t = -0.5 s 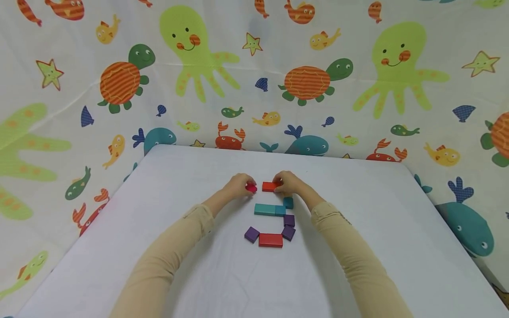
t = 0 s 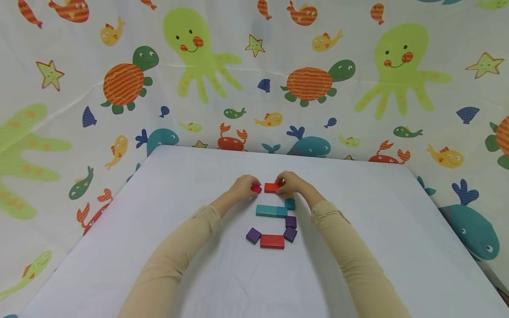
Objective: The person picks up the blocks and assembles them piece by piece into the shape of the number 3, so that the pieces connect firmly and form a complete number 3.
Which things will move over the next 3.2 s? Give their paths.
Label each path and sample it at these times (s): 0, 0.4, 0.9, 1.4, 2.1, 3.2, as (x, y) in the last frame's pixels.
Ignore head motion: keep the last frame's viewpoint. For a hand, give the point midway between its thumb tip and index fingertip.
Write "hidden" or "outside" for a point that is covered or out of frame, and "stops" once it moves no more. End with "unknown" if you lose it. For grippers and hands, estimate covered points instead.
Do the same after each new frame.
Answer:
left hand: (255, 190) (257, 190) (257, 190) (257, 190) (259, 189) (249, 171)
right hand: (271, 188) (271, 188) (271, 188) (271, 188) (270, 188) (289, 182)

